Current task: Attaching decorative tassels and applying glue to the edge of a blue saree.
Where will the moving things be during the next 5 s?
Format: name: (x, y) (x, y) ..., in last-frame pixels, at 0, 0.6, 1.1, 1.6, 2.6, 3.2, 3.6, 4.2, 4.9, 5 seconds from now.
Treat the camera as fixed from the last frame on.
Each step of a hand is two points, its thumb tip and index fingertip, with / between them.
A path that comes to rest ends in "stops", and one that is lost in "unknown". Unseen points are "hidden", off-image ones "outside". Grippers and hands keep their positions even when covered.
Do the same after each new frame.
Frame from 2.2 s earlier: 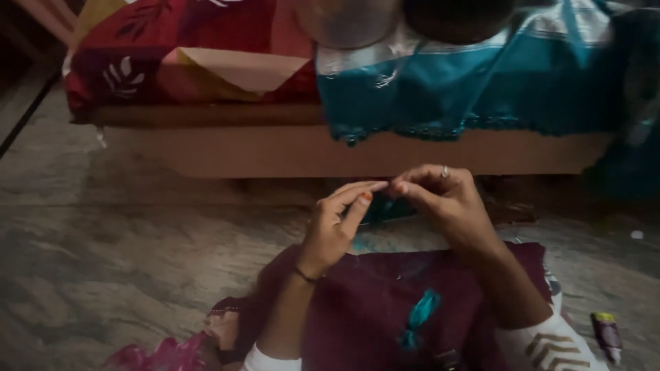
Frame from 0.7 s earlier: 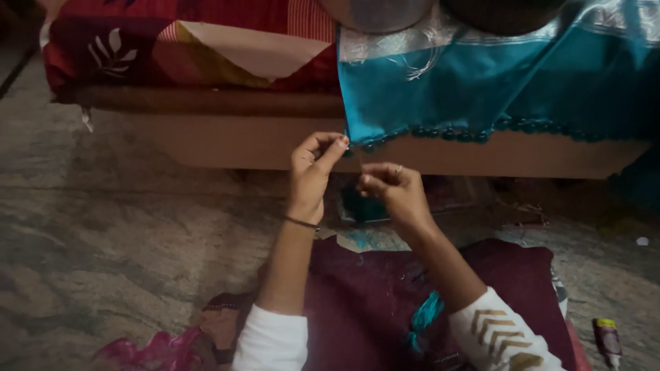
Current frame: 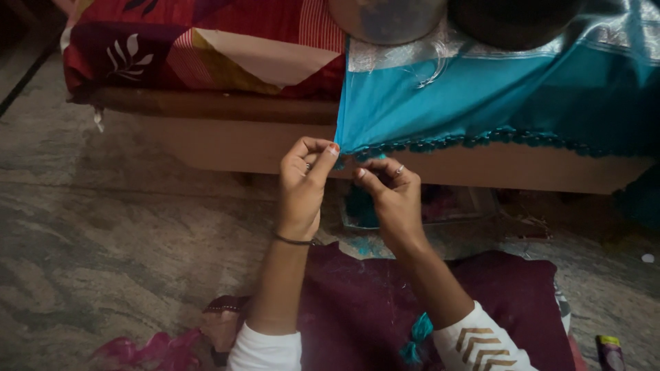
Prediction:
blue saree with silver border: (481, 87) (484, 84) (483, 82) (482, 76) (487, 76) (489, 78) (494, 88) (482, 91) (470, 95) (471, 91)
teal tassel thread bundle: (417, 336) (417, 336) (417, 336) (417, 336) (417, 336) (417, 336) (417, 336) (417, 336) (406, 299) (401, 275)
long thick metal needle: (352, 165) (349, 150) (355, 152) (368, 147) (369, 138) (398, 139) (424, 220) (537, 341) stops
thin sewing needle: hidden hidden hidden hidden hidden hidden hidden (420, 340) (383, 257) (377, 224)
left hand: (332, 148)/(334, 147) (337, 132)/(345, 130) (344, 119)/(356, 141) (354, 145)/(363, 129) (364, 153)/(376, 148) (366, 158)/(356, 124) (362, 152)/(341, 117) (357, 190)/(357, 173) (336, 142)/(326, 133) (346, 149)/(343, 143)
right hand: (359, 172)/(358, 167) (355, 150)/(353, 147) (374, 149)/(366, 150) (380, 148)/(379, 145) (381, 112)/(384, 110) (409, 133)/(409, 129) (428, 209)/(428, 208) (458, 343)/(449, 333) (398, 266)/(390, 259) (395, 240)/(382, 229)

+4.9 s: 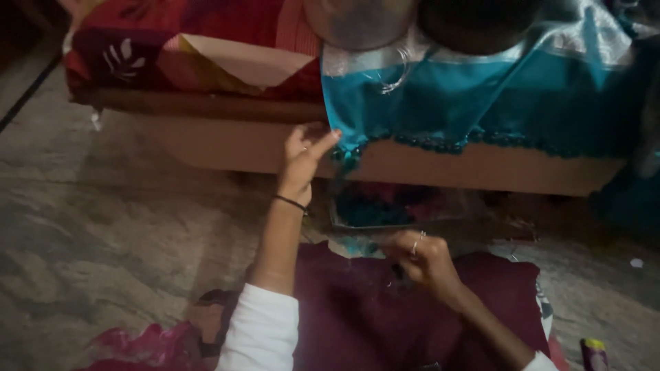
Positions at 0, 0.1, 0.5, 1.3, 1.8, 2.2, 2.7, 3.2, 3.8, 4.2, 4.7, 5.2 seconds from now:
blue saree with silver border: (461, 89) (462, 85) (462, 85) (468, 89) (467, 90) (469, 87) (469, 75) (479, 84) (475, 84) stops
teal tassel thread bundle: (397, 273) (389, 251) hidden hidden hidden hidden hidden hidden hidden (360, 187) (349, 195) (350, 194)
thin sewing needle: (379, 245) (373, 213) (360, 180) hidden hidden (350, 166) (355, 157) (363, 142) (383, 152) (390, 195) (396, 263) (404, 348)
left hand: (334, 133)/(325, 125) (343, 139)/(341, 134) (347, 150)/(351, 151) (349, 168)/(346, 168) (347, 169)/(346, 172) (349, 167)/(350, 168) (355, 162)/(358, 158) (359, 162)/(366, 160) (370, 164)/(378, 165) (363, 167)/(367, 173) (353, 169)/(355, 183) (342, 179)/(349, 185)
right hand: (394, 253)/(386, 246) (390, 228)/(377, 216) (374, 183)/(367, 170) (365, 160)/(360, 155) (363, 159)/(360, 156) (355, 168)/(363, 160) (364, 146)/(358, 139) (387, 106)/(381, 107) (432, 145)/(424, 140) (424, 188)/(418, 183) (405, 343)/(407, 334) (378, 181)/(377, 169)

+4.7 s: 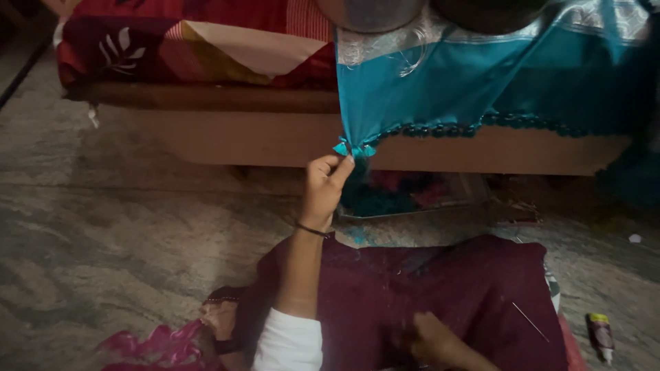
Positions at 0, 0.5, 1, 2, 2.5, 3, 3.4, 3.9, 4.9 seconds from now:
blue saree with silver border: (473, 69) (474, 72) (467, 69) (478, 74) (467, 86) (463, 98) (466, 79) (479, 55) (475, 69)
teal tassel thread bundle: (353, 183) (350, 176) (351, 181) (354, 169) (355, 145) (355, 159) (351, 162) (350, 165) (354, 185)
thin sewing needle: (402, 252) (411, 325) stops
small brown comb: (438, 359) (438, 359) (438, 359) (406, 354) (391, 352) (368, 199) (372, 178) (381, 213) (397, 277)
left hand: (350, 158)/(353, 173) (339, 170)/(348, 175) (349, 182)/(353, 189) (350, 141)/(353, 144) (355, 125)/(357, 132) (354, 134)/(359, 142) (346, 131)/(353, 134) (345, 133)/(354, 137) (357, 158)/(365, 160)
right hand: (406, 332)/(408, 323) (377, 170)/(375, 158) (342, 151)/(344, 159) outside/(412, 362) (407, 353)/(405, 334) (402, 178)/(390, 157) (394, 172)/(380, 156) (398, 194)/(385, 175) (399, 272)/(391, 267)

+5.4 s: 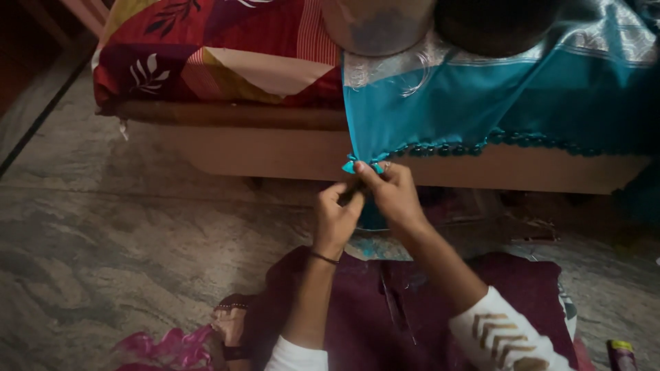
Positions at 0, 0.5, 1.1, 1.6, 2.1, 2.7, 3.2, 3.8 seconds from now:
teal tassel thread bundle: (367, 202) (361, 203) (363, 199) (364, 200) (361, 203) (369, 198) (360, 197) (359, 187)
left hand: (363, 185)/(367, 185) (359, 169)/(366, 175) (349, 171)/(344, 171) (358, 164)/(364, 168) (359, 167)/(362, 174) (364, 191)/(354, 180) (355, 165)/(359, 172) (357, 171)/(354, 168)
right hand: (359, 167)/(354, 176) (363, 185)/(353, 192) (363, 183)/(351, 189) (364, 182)/(352, 190) (362, 184)/(350, 189) (361, 164)/(360, 175) (357, 183)/(348, 182) (436, 94)/(436, 85)

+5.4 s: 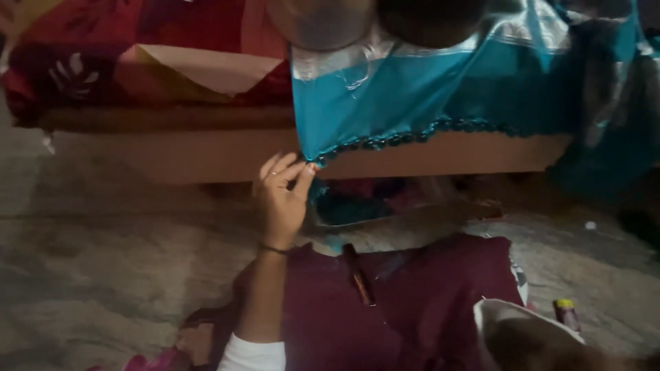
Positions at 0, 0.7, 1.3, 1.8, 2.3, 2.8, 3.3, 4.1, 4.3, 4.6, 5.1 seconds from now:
silver thread strand: hidden hidden hidden hidden (318, 168) hidden hidden hidden hidden (309, 179) (308, 178)
left hand: (313, 170)/(313, 164) (313, 161)/(314, 159) (320, 164)/(324, 170) (318, 163)/(326, 164) (314, 169)/(324, 167) (313, 172)/(320, 172) (314, 175)/(321, 168) (311, 175)/(301, 170) (307, 176)/(301, 170) (306, 177)/(313, 176) (310, 176)/(302, 174)

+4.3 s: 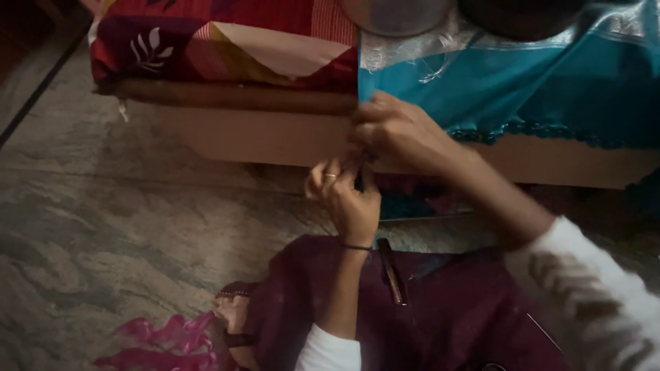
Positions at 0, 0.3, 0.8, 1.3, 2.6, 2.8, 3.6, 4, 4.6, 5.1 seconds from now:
silver thread strand: hidden (369, 168) (368, 167) (367, 166) (367, 154) (371, 151) (372, 149) (366, 158) (373, 156) (353, 155)
left hand: (368, 165)/(362, 158) (368, 165)/(373, 165) (370, 166)/(362, 163) (364, 166)/(370, 166) (370, 168)/(359, 164) (368, 158)/(369, 143) (367, 156)/(363, 153) (359, 152)/(360, 154) (366, 154)/(367, 152) (362, 150)/(360, 149)
right hand: (365, 156)/(359, 140) (375, 166)/(371, 157) (357, 149)/(360, 140) (375, 167)/(371, 158) (375, 150)/(373, 154) (374, 146)/(372, 149) (377, 155)/(371, 148) (374, 158)/(374, 159) (379, 158)/(378, 159) (372, 152)/(372, 142)

